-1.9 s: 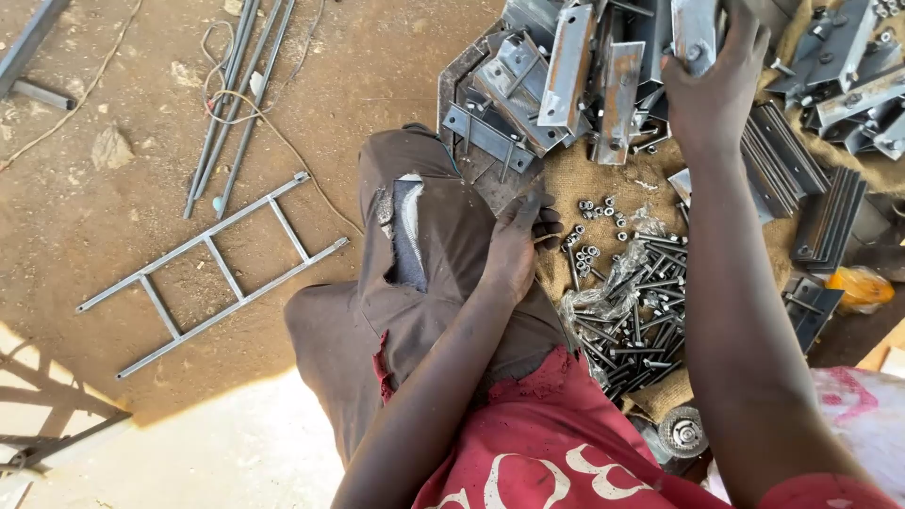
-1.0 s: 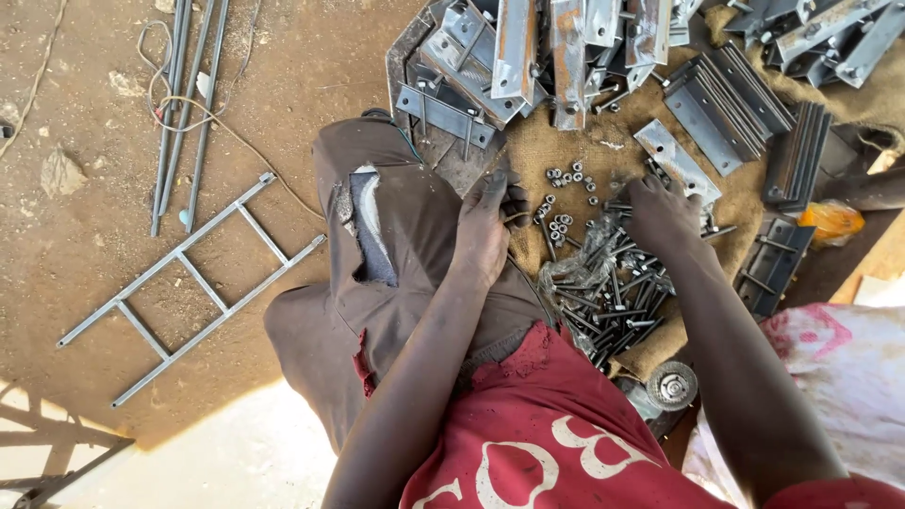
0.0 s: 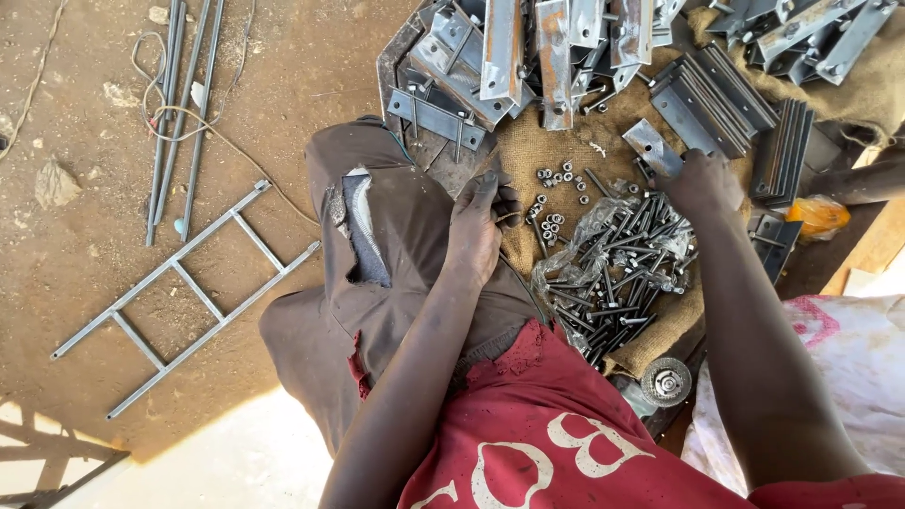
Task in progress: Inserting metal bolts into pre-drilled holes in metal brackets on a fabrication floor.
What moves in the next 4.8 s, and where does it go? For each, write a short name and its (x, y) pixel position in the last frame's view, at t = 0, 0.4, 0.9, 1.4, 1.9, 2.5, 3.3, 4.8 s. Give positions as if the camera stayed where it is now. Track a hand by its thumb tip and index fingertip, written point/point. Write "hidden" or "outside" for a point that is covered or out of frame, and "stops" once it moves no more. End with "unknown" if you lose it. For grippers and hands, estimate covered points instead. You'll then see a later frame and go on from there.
steel angle bracket: (659, 154) (663, 130) (500, 186) (510, 195) (519, 217) (505, 193) (491, 176) (622, 112)
steel bolts: hidden hidden hidden (539, 167) (510, 149) (540, 200) hidden hidden
left hand: (488, 178)/(504, 179) (489, 180)/(505, 182) (506, 183)/(509, 188) (524, 187)/(512, 176) (529, 195)/(533, 191) (511, 182)/(511, 189) (512, 179)/(514, 195) (493, 173)/(511, 178)
right hand: (650, 180)/(689, 170) (664, 156)/(681, 165) (520, 199)/(526, 177) (529, 172)/(530, 160) (513, 160)/(496, 128) (547, 202)/(557, 191) (506, 210)/(516, 181) (660, 123)/(669, 134)

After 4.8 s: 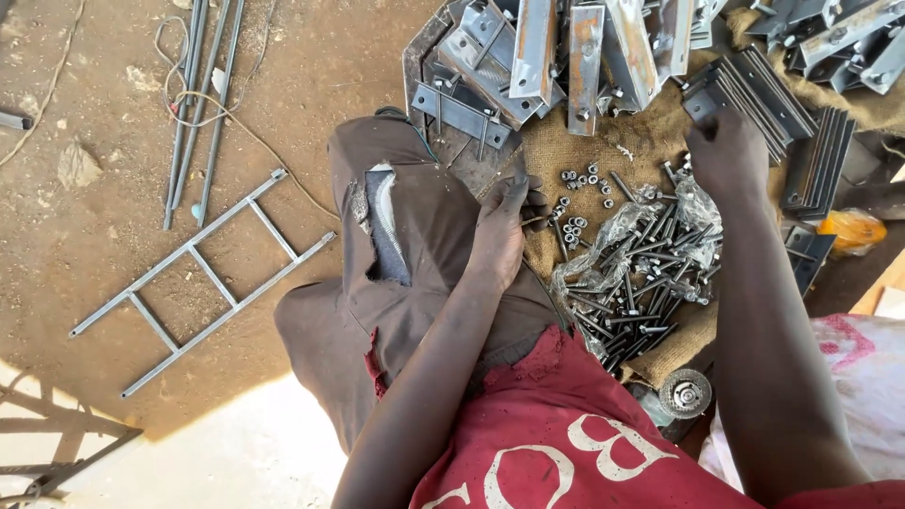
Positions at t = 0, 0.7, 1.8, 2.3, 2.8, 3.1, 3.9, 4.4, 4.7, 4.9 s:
clear plastic bag: (643, 229) (697, 220) hidden hidden hidden (696, 149) (657, 171) (578, 205) (554, 169) (564, 182)
left hand: (518, 178)/(535, 184) (519, 181)/(534, 185) (535, 180)/(545, 188) (575, 204)/(569, 198) (610, 252)/(589, 184) (586, 221)/(571, 172) (587, 239)/(599, 222) (508, 179)/(521, 163) (487, 171)/(495, 158) (499, 173)/(502, 163)
right hand: (692, 133)/(701, 144) (731, 203)/(739, 209) unknown

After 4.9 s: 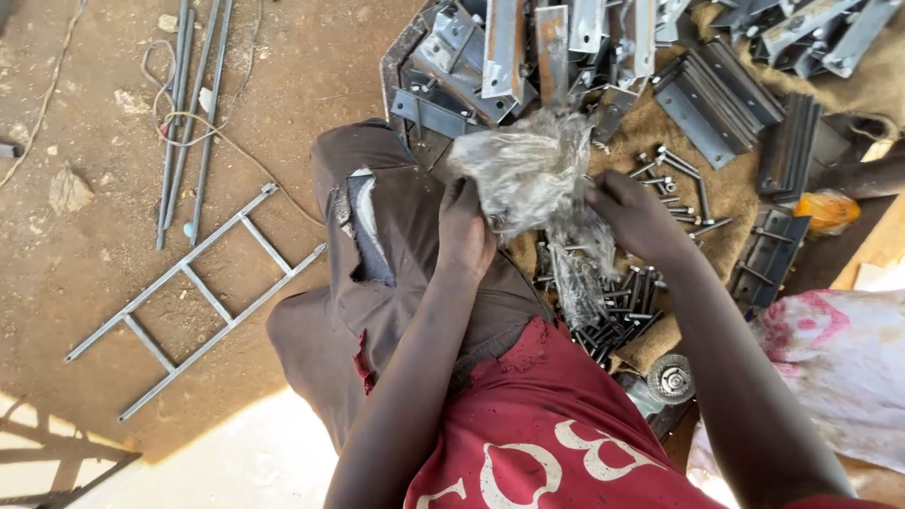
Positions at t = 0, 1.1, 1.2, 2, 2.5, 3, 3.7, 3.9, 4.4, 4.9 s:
clear plastic bag: (530, 177) (486, 185) (494, 175) (866, 252) stops
rust-streaked steel angle bracket: hidden hidden hidden hidden (693, 106) (668, 126) (582, 181) (500, 198) (497, 196) (506, 192)
left hand: (475, 175)/(478, 166) (468, 180)/(489, 183) (471, 164)/(500, 173) (499, 181)/(513, 183) (491, 181)/(505, 182) (486, 179)/(501, 181) (548, 193)/(542, 184) (508, 180)/(491, 179) (506, 186)/(501, 175) (510, 186)/(509, 192)
right hand: (589, 196)/(587, 204) (486, 199)/(492, 163) (515, 182)/(510, 149) (761, 145)/(765, 128) (693, 147)/(725, 116) (664, 155)/(699, 132) (587, 199)/(587, 191) (578, 186)/(552, 181) (648, 205)/(655, 188) (565, 176)/(571, 173)

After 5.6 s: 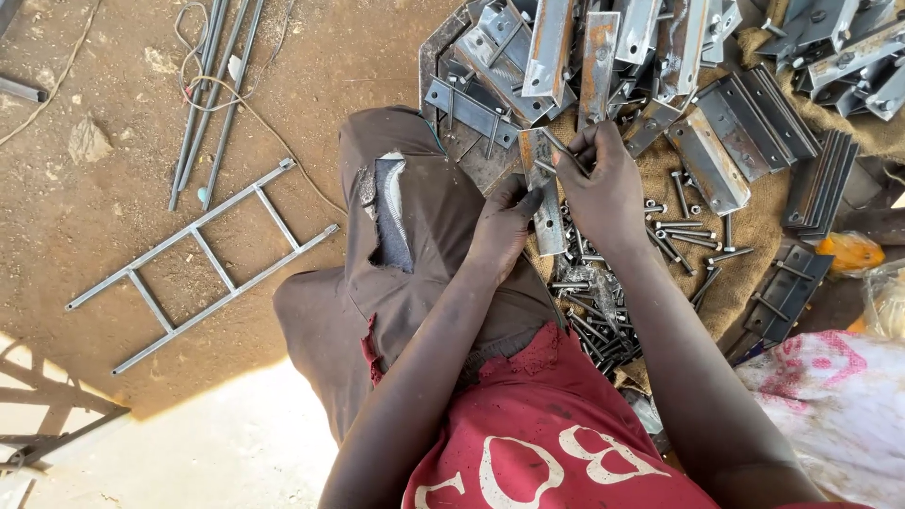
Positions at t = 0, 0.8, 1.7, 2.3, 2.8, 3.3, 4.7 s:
rust-streaked steel angle bracket: (542, 191) (558, 224) (541, 177) (717, 32) (678, 33) stops
rust-streaked steel angle bracket: (708, 161) (708, 161) (708, 161) (708, 161) (708, 161) (708, 161) (615, 200)
steel bolts: (560, 156) (546, 143) hidden hidden hidden hidden hidden
left hand: (545, 189)/(546, 192) (554, 206)/(554, 204) (538, 189)/(540, 195) (532, 182)/(542, 179) (533, 181)/(544, 178) (541, 173)/(550, 178) (554, 184)/(557, 185)
right hand: (566, 157)/(574, 149) (555, 146)/(563, 136) (531, 210)/(562, 173) (672, 48)/outside (705, 67)/(726, 50) (653, 192)/(657, 192) (627, 188)/(649, 201)

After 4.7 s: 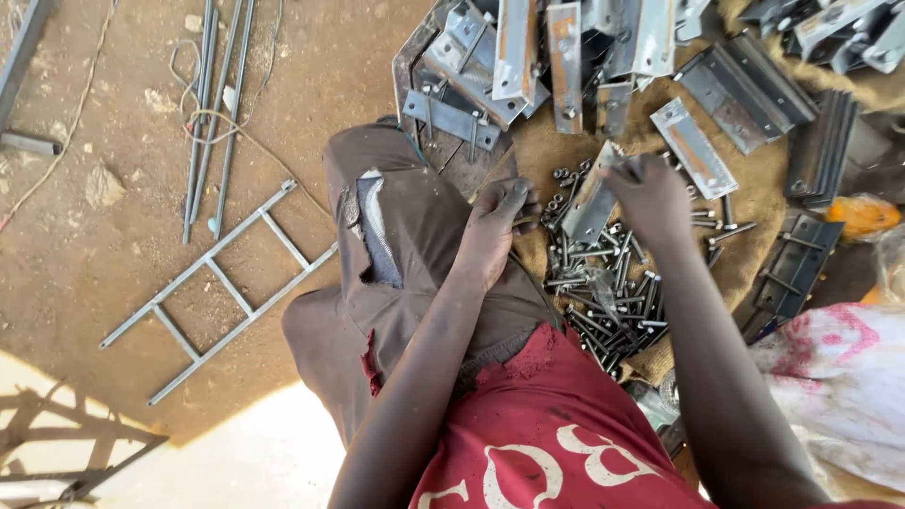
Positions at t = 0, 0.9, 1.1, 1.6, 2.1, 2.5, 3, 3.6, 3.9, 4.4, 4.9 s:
rust-streaked steel angle bracket: (593, 194) (589, 198) (585, 191) (474, 183) (478, 184) (485, 195) (477, 196) (483, 197) (477, 199) (507, 159) (585, 29)
steel bolts: hidden (580, 180) (603, 180) (520, 148) (514, 142) (506, 140) (524, 202) (515, 221) hidden hidden hidden
left hand: (525, 186)/(530, 186) (515, 186)/(522, 187) (515, 181)/(520, 183) (471, 175)/(468, 166) (462, 175)/(466, 168) (463, 178)/(473, 180) (447, 178)/(464, 183) (451, 180)/(467, 187) (449, 176)/(467, 185) (452, 177)/(483, 183) (451, 179)/(488, 185)
right hand: (602, 181)/(628, 191) (568, 198)/(600, 204) (589, 200)/(604, 212) (522, 159)/(521, 146) (517, 131)/(511, 145) (497, 134)/(502, 144) (515, 198)/(516, 189) (520, 218)/(520, 209) (476, 205)/(484, 176) (527, 171)/(521, 171) (668, 22)/(670, 5)

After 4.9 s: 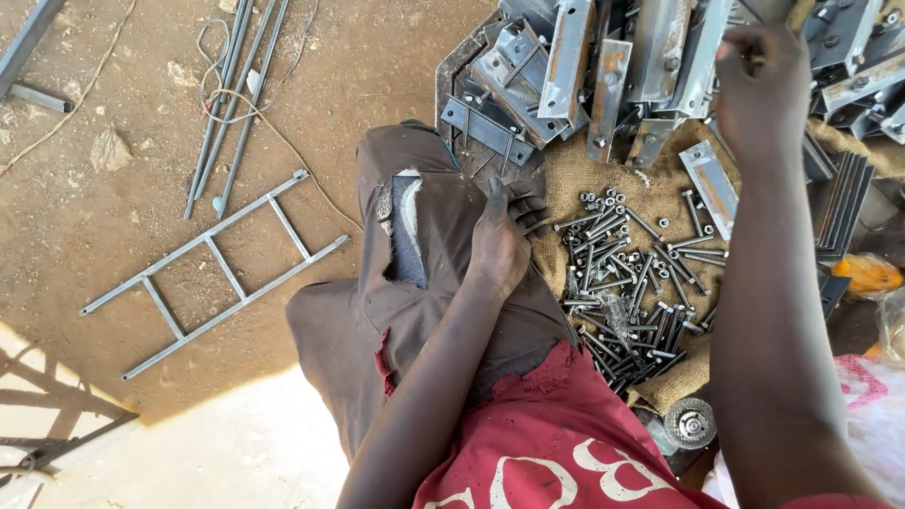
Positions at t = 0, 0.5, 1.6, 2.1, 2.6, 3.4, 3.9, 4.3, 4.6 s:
rust-streaked steel angle bracket: (711, 188) (707, 173) (567, 222) (542, 215) (538, 215) (529, 206) stops
steel bolts: hidden hidden hidden hidden hidden (593, 202) (603, 157) (577, 156) (566, 166)
left hand: (494, 182)/(528, 192) (488, 181)/(524, 190) (551, 196)/(555, 192) (527, 194)/(532, 189) (524, 194)/(529, 191) (509, 192)/(515, 193) stops
right hand: (725, 56)/(730, 41) (688, 193)/(731, 184) (627, 205)/(641, 196) (626, 238)/(616, 221) (606, 230)/(608, 211) (588, 202)/(596, 200) (593, 175)/(594, 160) (560, 170)/(560, 157) (543, 180)/(545, 167)

